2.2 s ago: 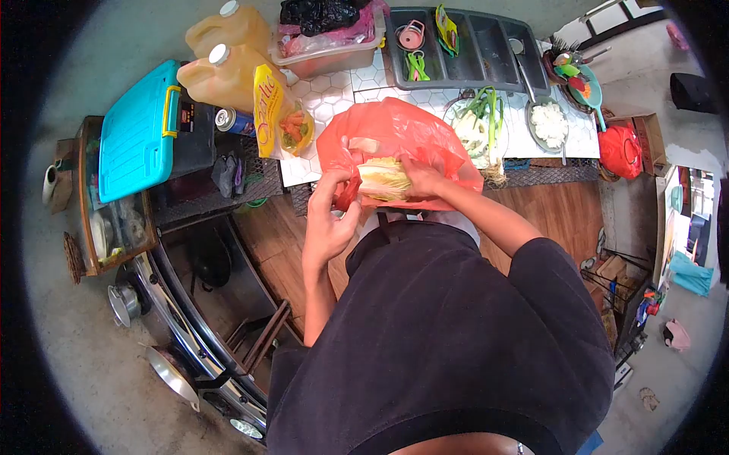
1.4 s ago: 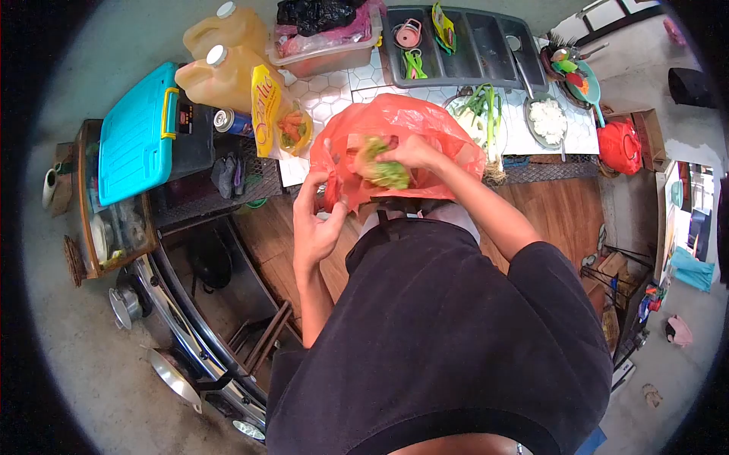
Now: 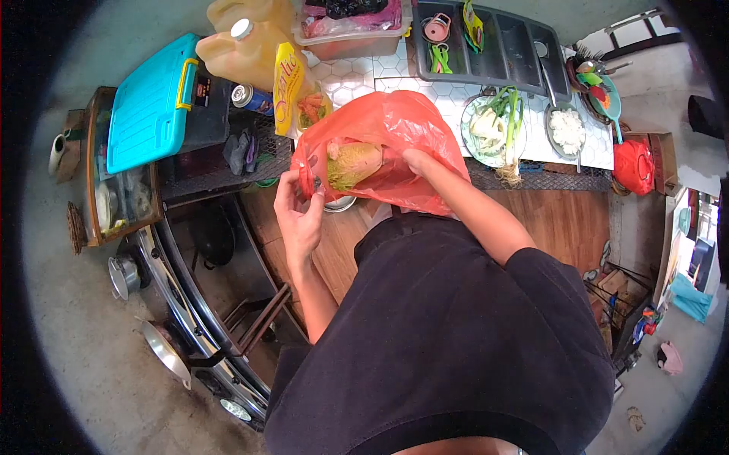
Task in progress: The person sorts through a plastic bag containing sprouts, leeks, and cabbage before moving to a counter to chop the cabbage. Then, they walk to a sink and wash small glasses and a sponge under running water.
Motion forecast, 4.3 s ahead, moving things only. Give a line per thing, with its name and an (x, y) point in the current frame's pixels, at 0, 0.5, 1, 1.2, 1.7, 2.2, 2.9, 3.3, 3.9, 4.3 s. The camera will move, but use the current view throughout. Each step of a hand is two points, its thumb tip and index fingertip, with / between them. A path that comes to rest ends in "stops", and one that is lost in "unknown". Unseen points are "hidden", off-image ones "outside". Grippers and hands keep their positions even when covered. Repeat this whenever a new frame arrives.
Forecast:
red plastic bag: (382, 148) (383, 149) (399, 145) (395, 141) (413, 133) (412, 137) (400, 136) (397, 127) (389, 96) (402, 127)
leafy green napa cabbage: (353, 164) (353, 164) (354, 159) (371, 164) (463, 132) (465, 145) (439, 149) (463, 115) hidden hidden
left hand: (321, 188)/(311, 174) (327, 190)/(317, 176) (349, 186)/(339, 166) (341, 173)/(326, 156) (361, 158)/(348, 133) (358, 165)/(340, 141) (297, 144)/(294, 133) (287, 91)/(306, 78) (330, 11)/(360, 14) (423, 77)/(421, 71)
right hand: (376, 140)/(369, 144) (365, 159)/(365, 148) (355, 177)/(346, 129) (370, 183)/(359, 135) (455, 155)/(452, 112) (459, 160)/(453, 117) (459, 195)/(471, 188) (523, 150)/(522, 135) (444, 45)/(440, 45) (413, 78)/(418, 62)

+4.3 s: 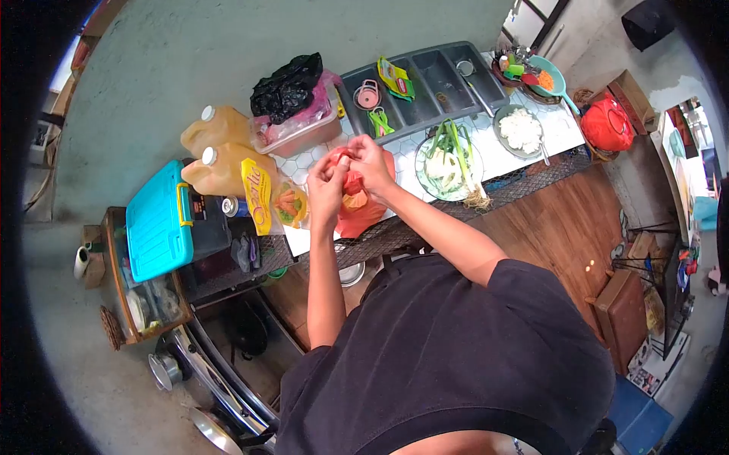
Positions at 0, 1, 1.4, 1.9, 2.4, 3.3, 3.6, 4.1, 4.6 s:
red plastic bag: (358, 199) (361, 189) (357, 185) (368, 180) stops
left hand: (343, 158)/(343, 152) (350, 168)/(346, 183) (328, 169)/(330, 182) (396, 179)/(359, 170) (621, 259)/(624, 226) (672, 225)/(671, 218) (673, 213)/(673, 212) (686, 166)/(686, 166) (672, 146)/(670, 142)
right hand: (341, 159)/(340, 144) (357, 198)/(360, 190) (383, 171)/(384, 168) (439, 179)/(438, 174) (623, 230)/(604, 210) (676, 221)/(673, 218) (679, 212)/(676, 212) (691, 220)/(693, 219) (688, 217)/(691, 215)

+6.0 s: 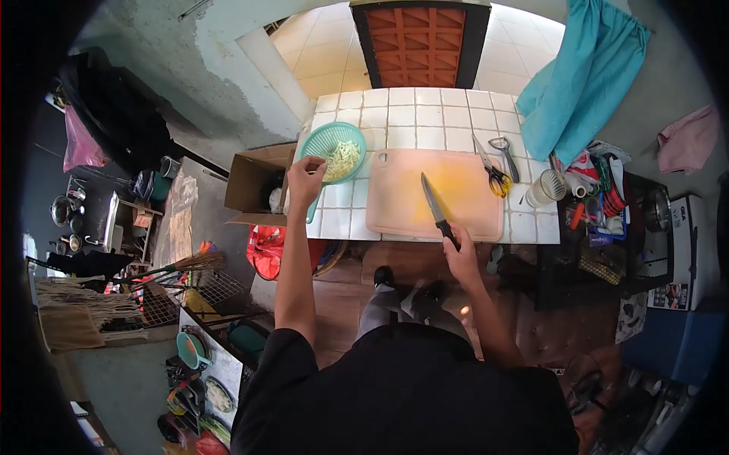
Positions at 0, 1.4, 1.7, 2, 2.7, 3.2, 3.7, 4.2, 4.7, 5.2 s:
black-handled kitchen knife: (437, 212) (423, 205) (428, 196) (444, 192) (445, 194) (444, 183) (441, 181) (449, 188) (449, 188) hidden
left hand: (324, 165)/(322, 162) (329, 149)/(326, 143) (327, 146)/(325, 145) (336, 145)/(333, 144) (335, 159)/(330, 154) (412, 194)/(406, 183) (410, 196)/(400, 180) (376, 248)/(373, 249) (295, 338)/(305, 338) (204, 308)/(209, 302)
right hand: (447, 238)/(449, 226) (419, 231)/(424, 226) (430, 222)/(433, 217) (452, 216)/(454, 210) (461, 216)/(463, 206) (465, 202)/(466, 186) (461, 203)/(458, 188) (388, 213)/(386, 211) (263, 331)/(263, 328) (236, 301)/(240, 299)

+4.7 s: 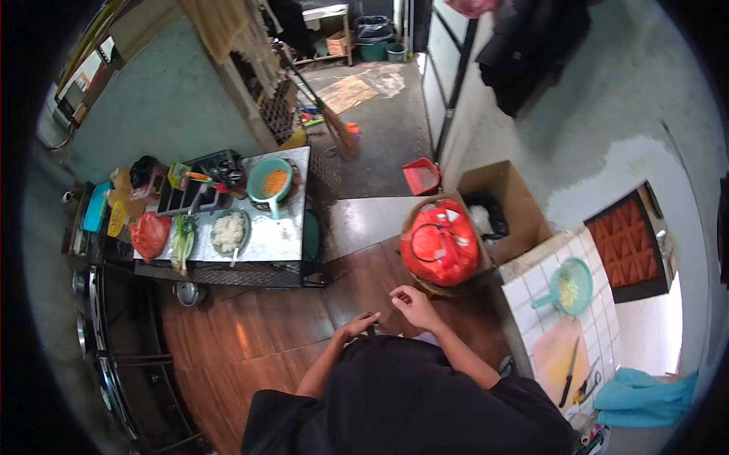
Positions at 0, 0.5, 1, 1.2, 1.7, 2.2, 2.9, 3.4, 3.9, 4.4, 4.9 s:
left hand: (383, 317)/(377, 317) (362, 202)/(366, 203) (355, 64)/(354, 63) (373, 42)/(371, 35) (378, 16)/(380, 10) outside outside outside/(439, 1) (457, 2)/(459, 4) (478, 10)/(480, 13) (514, 22)/(516, 25)
right hand: (397, 299)/(397, 295) (370, 224)/(372, 225) (370, 67)/(362, 77) (375, 42)/(356, 38) (380, 10)/(368, 13) (393, 1)/(387, 2) outside (444, 0)/(441, 0) (460, 18)/(459, 19) (489, 27)/(487, 28) (497, 56)/(496, 58)

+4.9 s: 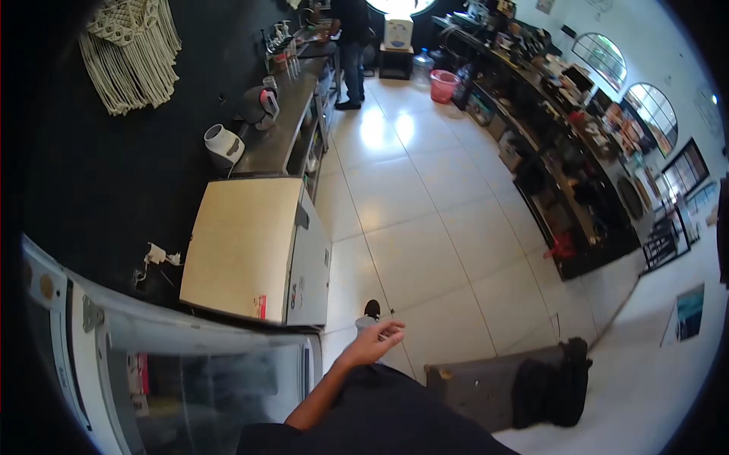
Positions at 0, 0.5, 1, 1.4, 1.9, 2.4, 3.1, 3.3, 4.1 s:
left hand: (401, 335)/(402, 326) (437, 179)/(436, 181) (488, 101)/(486, 93) (473, 68)/(464, 65) (476, 57)/(471, 56) (458, 41)/(457, 44) (397, 21)/(402, 26) (378, 22)/(385, 26) (330, 24)/(336, 25)
right hand: (455, 380)/(453, 379) (470, 315)/(466, 319) (484, 99)/(470, 96) (472, 61)/(458, 64) (473, 54)/(471, 57) (456, 38)/(456, 41) (424, 22)/(425, 24) (393, 16)/(397, 17) (342, 21)/(341, 23)

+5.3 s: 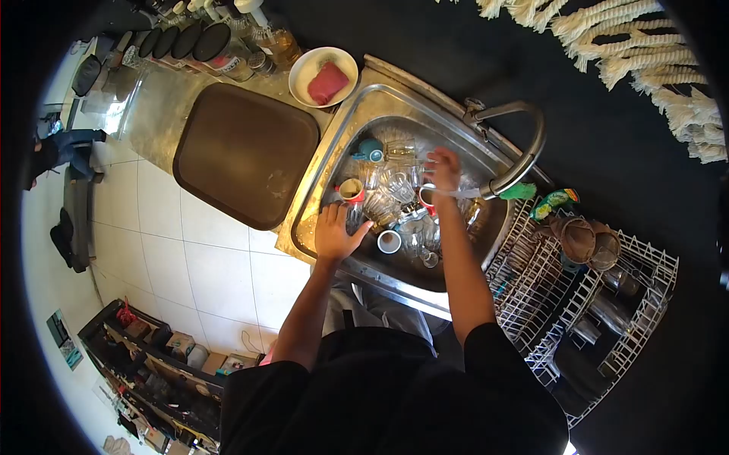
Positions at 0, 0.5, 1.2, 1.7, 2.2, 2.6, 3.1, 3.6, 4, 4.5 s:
left hand: (369, 221)/(351, 204) (368, 221)/(348, 209) (419, 183)/(420, 193) (415, 170)/(417, 179) (415, 192)/(417, 185) (418, 153)/(414, 130) (413, 159)/(417, 139) (397, 158)/(407, 165) (420, 169)/(425, 174) (465, 88)/(489, 132)
right hand: (439, 150)/(437, 146) (404, 160)/(404, 160) (421, 209)/(418, 206) (409, 197)/(405, 193) (414, 210)/(412, 207) (398, 250)/(410, 245) (391, 251)/(405, 244) (403, 247)/(417, 243) (426, 199)/(429, 202) (416, 217)/(421, 220)

